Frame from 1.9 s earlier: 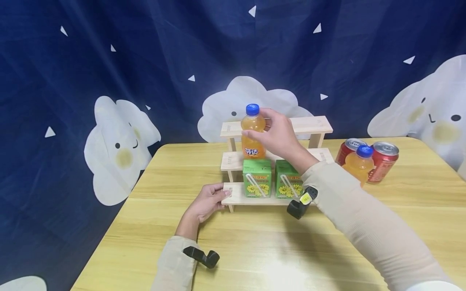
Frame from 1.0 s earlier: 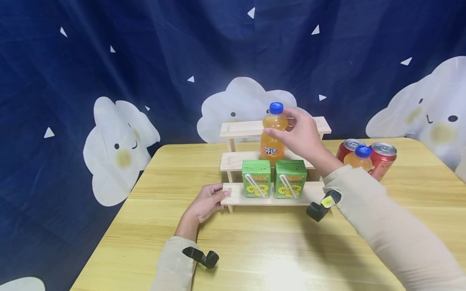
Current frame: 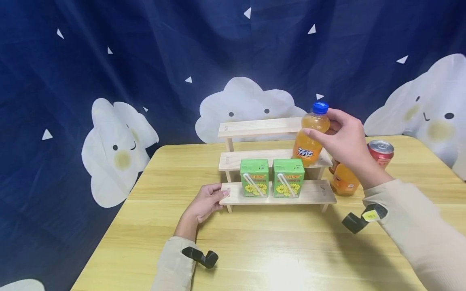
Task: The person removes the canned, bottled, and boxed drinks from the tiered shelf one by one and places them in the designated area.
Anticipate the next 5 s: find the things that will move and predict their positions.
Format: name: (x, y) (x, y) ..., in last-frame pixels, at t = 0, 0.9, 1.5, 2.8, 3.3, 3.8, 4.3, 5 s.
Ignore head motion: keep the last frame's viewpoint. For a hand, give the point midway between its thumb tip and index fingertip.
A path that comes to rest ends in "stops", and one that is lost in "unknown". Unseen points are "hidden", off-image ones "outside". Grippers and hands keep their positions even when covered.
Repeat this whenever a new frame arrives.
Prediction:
orange soda bottle with blue cap: (312, 136) (356, 151) (374, 167) (386, 171) stops
right hand: (313, 119) (357, 137) (372, 156) (388, 160) (386, 160) (389, 158) (398, 150) (326, 161)

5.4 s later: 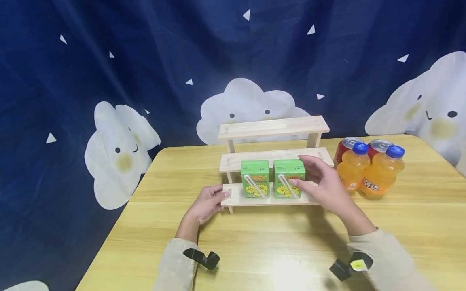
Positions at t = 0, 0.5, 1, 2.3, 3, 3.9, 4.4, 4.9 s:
green drink carton with straw: (289, 179) (289, 179) (289, 179) (327, 180) (361, 183) (356, 193) stops
right hand: (295, 169) (290, 171) (290, 171) (335, 172) (371, 176) (366, 185) (363, 186) (366, 183)

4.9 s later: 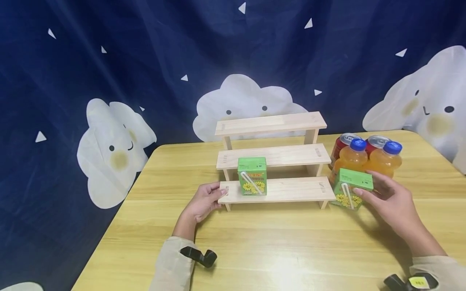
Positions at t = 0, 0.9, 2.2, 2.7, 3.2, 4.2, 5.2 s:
green drink carton with straw: (253, 176) (253, 176) (253, 177) (252, 176) (253, 176) (260, 179) (301, 189)
right hand: (363, 180) (345, 165) (260, 168) (258, 169) (259, 169) (266, 172) (310, 184)

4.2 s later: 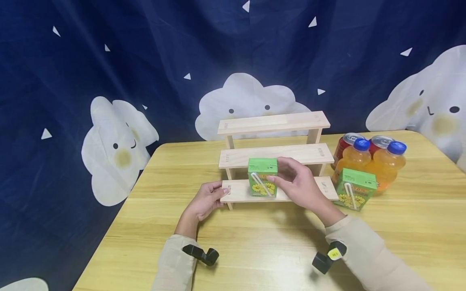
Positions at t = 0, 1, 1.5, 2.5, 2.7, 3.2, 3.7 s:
green drink carton with straw: (263, 178) (303, 189) (338, 206) (394, 207) (393, 202) stops
right hand: (269, 171) (313, 184) (350, 203) (410, 205) (408, 201) stops

